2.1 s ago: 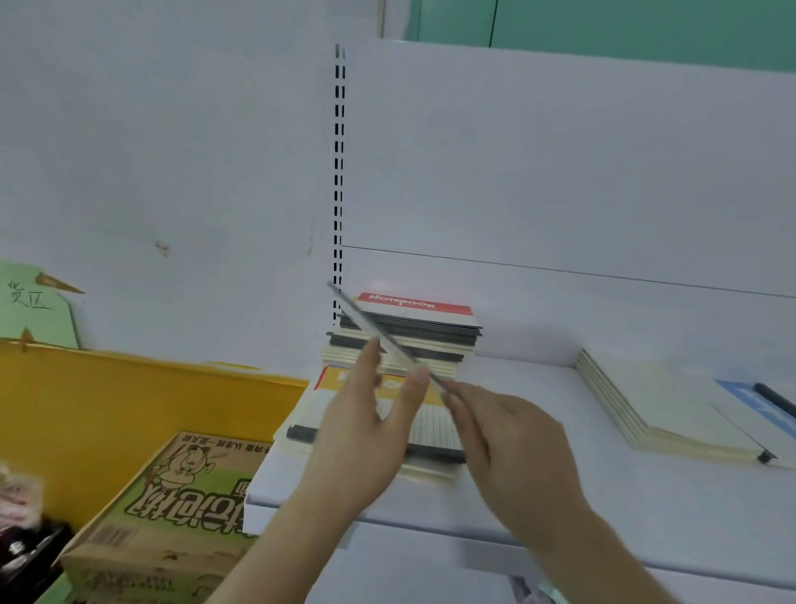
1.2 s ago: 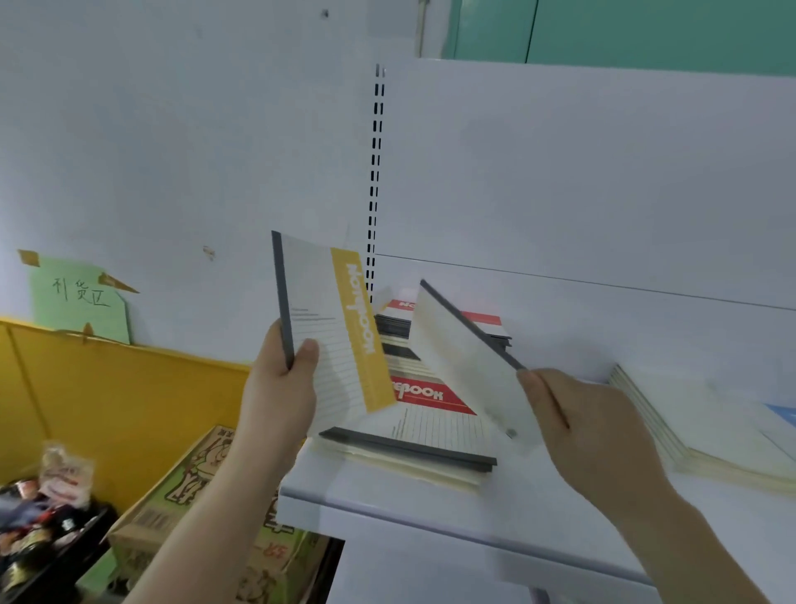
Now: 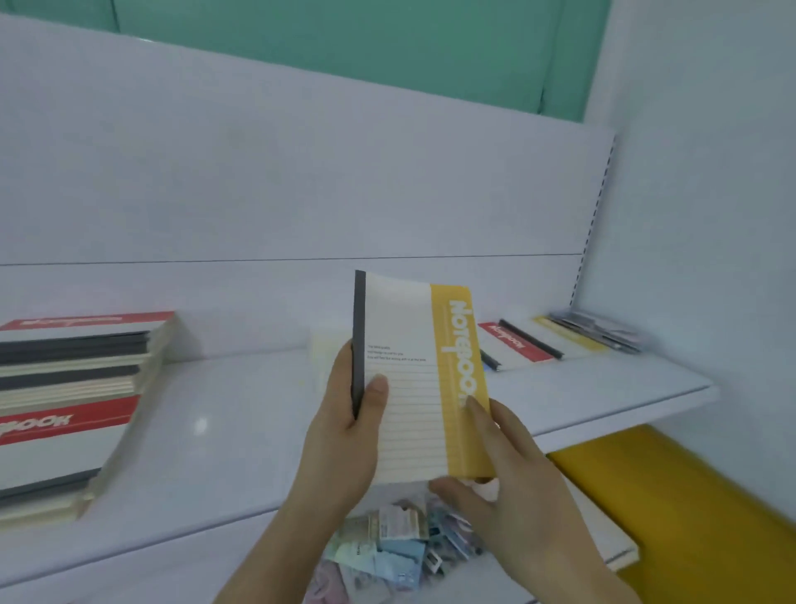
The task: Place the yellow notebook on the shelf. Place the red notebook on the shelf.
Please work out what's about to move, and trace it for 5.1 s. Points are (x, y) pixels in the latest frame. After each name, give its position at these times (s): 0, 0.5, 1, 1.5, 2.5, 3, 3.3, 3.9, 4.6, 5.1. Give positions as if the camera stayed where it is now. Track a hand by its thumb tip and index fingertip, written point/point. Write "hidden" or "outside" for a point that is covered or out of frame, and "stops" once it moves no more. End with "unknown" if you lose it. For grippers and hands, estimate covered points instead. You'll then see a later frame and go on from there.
yellow-striped notebook: (420, 377) (634, 372) (605, 321) (570, 331) stops
red-striped notebook: (52, 451) (52, 451) (52, 451) (52, 451) (52, 451) (52, 451) (52, 451) (52, 451) (49, 450) (21, 414)
left hand: (378, 374)/(374, 331) (647, 420)/(592, 336) (605, 357)/(577, 317) (576, 353)/(549, 350) (577, 348)/(548, 334) (538, 349)/(523, 340) (486, 382)/(454, 370) (116, 559)/(23, 524) outside outside
right hand: (434, 471)/(473, 378) (646, 449)/(667, 400) (624, 359)/(628, 326) (597, 351)/(578, 330) (596, 343)/(577, 323) (581, 355)/(544, 337) (527, 403)/(486, 371) (203, 531)/(187, 458) (5, 487)/(40, 499) outside

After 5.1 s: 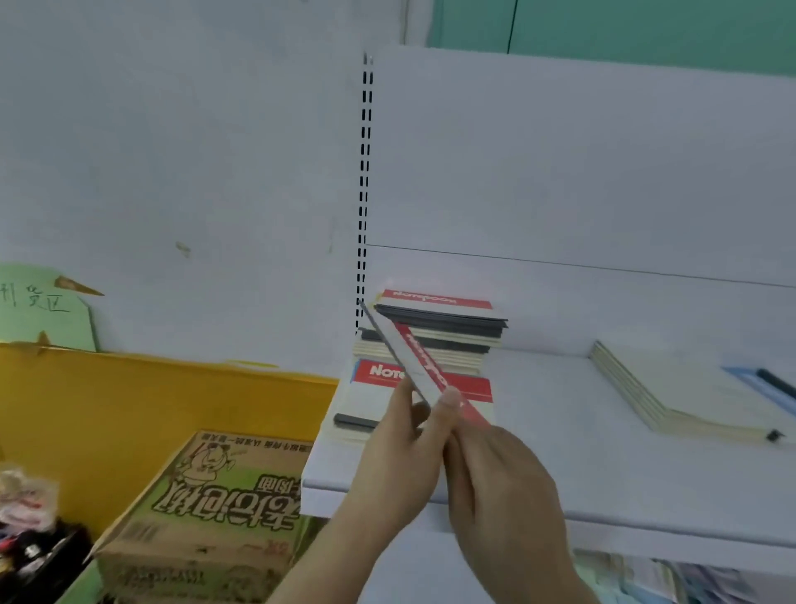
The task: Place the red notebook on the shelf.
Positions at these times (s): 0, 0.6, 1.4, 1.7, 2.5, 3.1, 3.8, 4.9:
red-striped notebook: (420, 367) (378, 385) (404, 360) (454, 393) hidden hidden hidden hidden
red-striped notebook: (379, 399) (450, 408) (419, 375) (468, 407) outside outside outside outside
left hand: (451, 387)/(441, 378) (338, 388)/(338, 359) (394, 384)/(385, 354) (425, 398)/(433, 380) outside outside outside outside
right hand: (454, 442)/(435, 422) (457, 434)/(454, 423) (380, 464)/(386, 404) (493, 472)/(545, 402) outside outside outside outside

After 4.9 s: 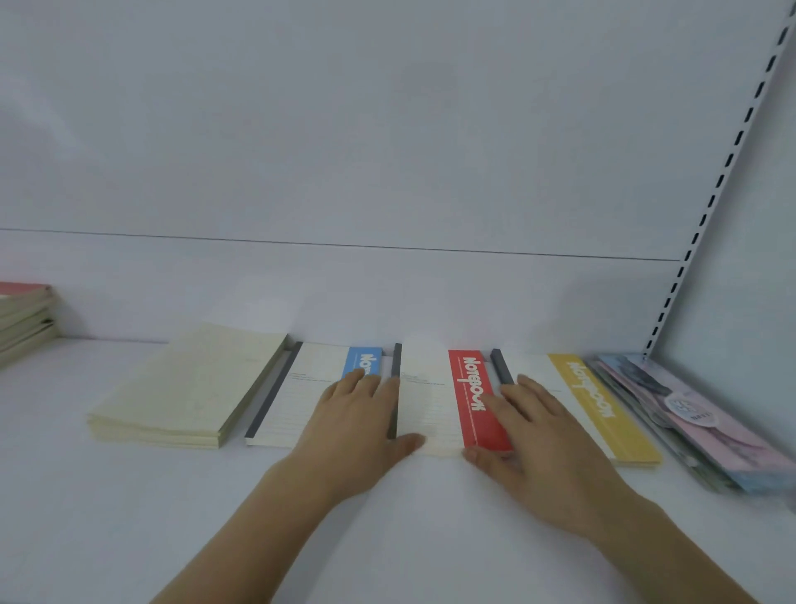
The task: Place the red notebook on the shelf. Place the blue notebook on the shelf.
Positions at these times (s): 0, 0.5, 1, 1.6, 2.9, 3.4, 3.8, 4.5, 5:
blue-striped notebook: hidden hidden hidden hidden outside outside outside (19, 459) (281, 461)
left hand: (424, 425)/(400, 367) (189, 465)/(179, 419) outside outside outside outside outside outside (85, 491)/(122, 434)
right hand: (470, 444)/(484, 388) (239, 510)/(276, 413) outside outside outside outside outside outside outside/(237, 563)

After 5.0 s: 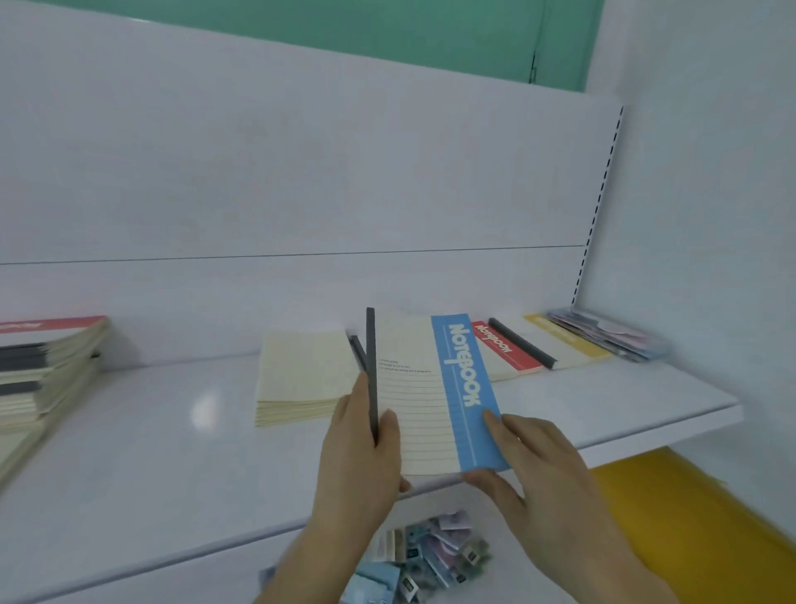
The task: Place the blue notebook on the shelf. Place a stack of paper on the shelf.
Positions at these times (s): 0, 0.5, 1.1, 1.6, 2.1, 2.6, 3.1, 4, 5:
blue-striped notebook: (433, 392) (421, 367) (400, 370) (401, 368) (404, 366) (410, 353) stops
left hand: (386, 403)/(390, 368) (422, 391)/(390, 376) (407, 394)/(379, 380) (409, 389)/(377, 376) (413, 378)/(383, 357) (329, 400)/(302, 381) outside outside outside
right hand: (471, 461)/(488, 416) (454, 382)/(458, 361) (445, 383)/(441, 369) (445, 377)/(437, 362) (450, 372)/(441, 354) (379, 413)/(374, 383) (52, 578)/(86, 475) outside outside

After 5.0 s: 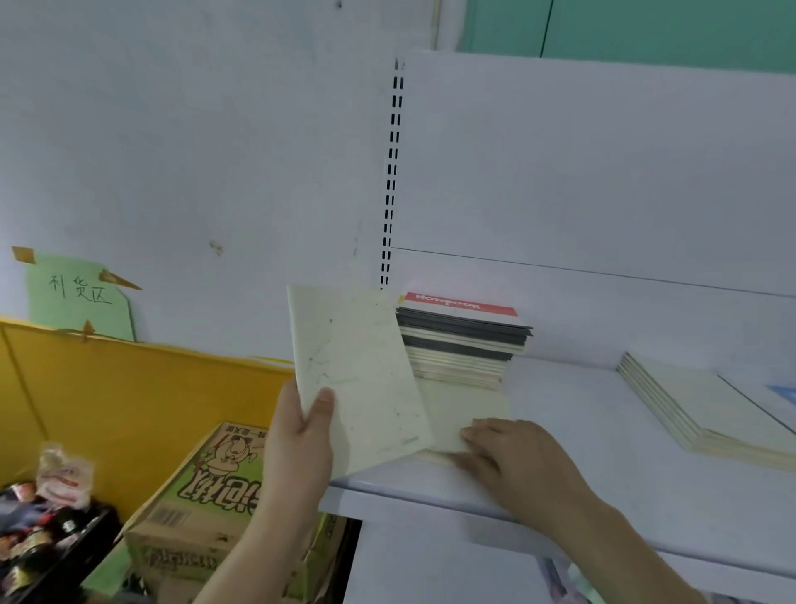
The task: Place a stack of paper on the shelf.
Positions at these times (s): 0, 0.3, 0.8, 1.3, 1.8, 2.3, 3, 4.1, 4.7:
cream paper booklet: (357, 380) (349, 347) (397, 361) (489, 389) hidden hidden hidden hidden hidden
cream paper booklet: (458, 417) (456, 421) (492, 368) (504, 393) (714, 417) (756, 394) (741, 398) (722, 400) (722, 400)
cream paper booklet: hidden hidden hidden (391, 417) (391, 417) (391, 417) (391, 417) (391, 417) (419, 414)
left hand: (323, 382)/(330, 373) (309, 359)/(315, 344) (378, 366)/(393, 359) (478, 388)/(474, 372) (643, 393)/(658, 394) (708, 369)/(679, 366) (753, 441)/(682, 374) (696, 399)/(654, 363) (463, 447)/(433, 405)
right hand: (457, 448)/(461, 433) (532, 422)/(522, 424) (569, 370)/(547, 379) (577, 424)/(560, 406) (782, 474)/(784, 433) outside (780, 444)/(780, 431) (769, 431)/(734, 385) (484, 458)/(486, 408)

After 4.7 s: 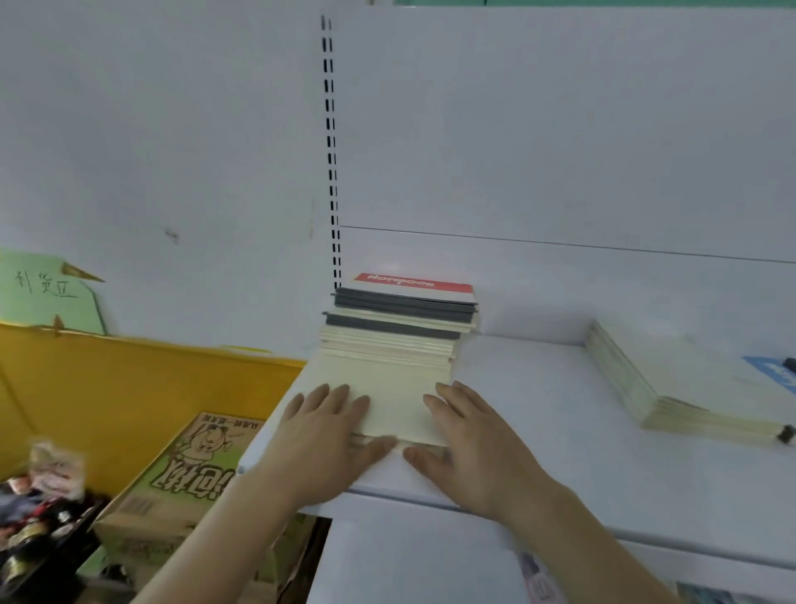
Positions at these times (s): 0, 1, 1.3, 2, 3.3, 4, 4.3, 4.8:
cream paper booklet: (373, 399) (363, 398) (331, 399) (319, 364) (674, 375) hidden hidden hidden
cream paper booklet: hidden (410, 392) (391, 407) (430, 357) (777, 387) (709, 366) (720, 366) (714, 363)
left hand: (391, 431)/(370, 389) (292, 386)/(303, 363) (250, 393)/(264, 371) (229, 370)/(238, 335) (699, 370)/(655, 322) (640, 355)/(644, 372) (728, 395)/(661, 347) (700, 399)/(649, 344)
right hand: (406, 442)/(422, 389) (410, 424)/(406, 405) (395, 441)/(402, 427) (482, 405)/(481, 408) outside (742, 380)/(750, 396) (748, 414)/(736, 370) (740, 411)/(725, 365)

